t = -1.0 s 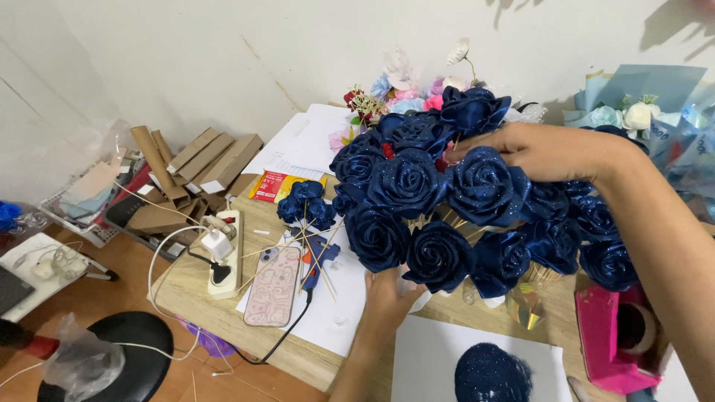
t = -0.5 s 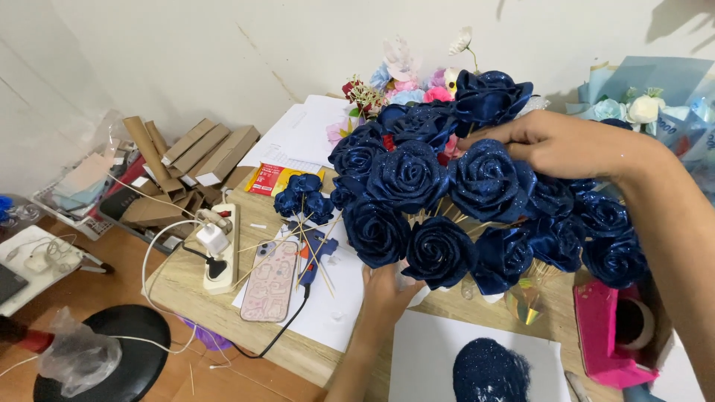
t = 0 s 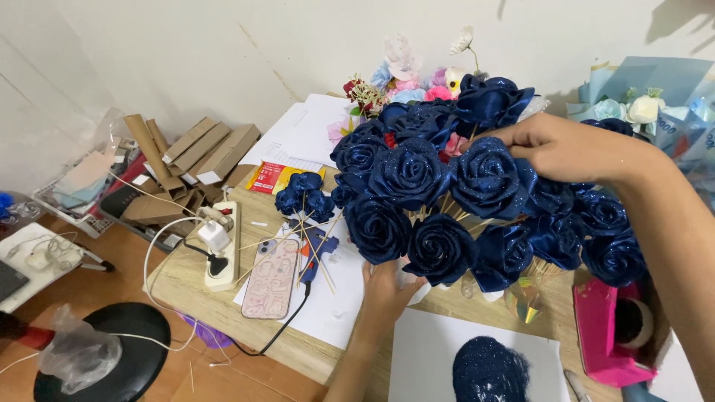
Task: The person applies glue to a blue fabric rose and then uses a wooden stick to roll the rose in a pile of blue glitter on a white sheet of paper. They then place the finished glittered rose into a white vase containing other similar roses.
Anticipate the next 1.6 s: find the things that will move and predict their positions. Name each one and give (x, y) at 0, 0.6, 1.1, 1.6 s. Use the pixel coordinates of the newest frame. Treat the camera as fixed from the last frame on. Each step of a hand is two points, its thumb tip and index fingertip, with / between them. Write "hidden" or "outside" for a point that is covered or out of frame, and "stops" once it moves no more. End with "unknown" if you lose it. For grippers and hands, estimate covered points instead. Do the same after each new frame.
glittered blue fabric rose: (492, 102) (492, 113) (489, 116) (488, 120)
right hand: (485, 167)/(460, 172) (482, 176)/(500, 200) (499, 187)/(522, 193) (504, 196)/(528, 190)

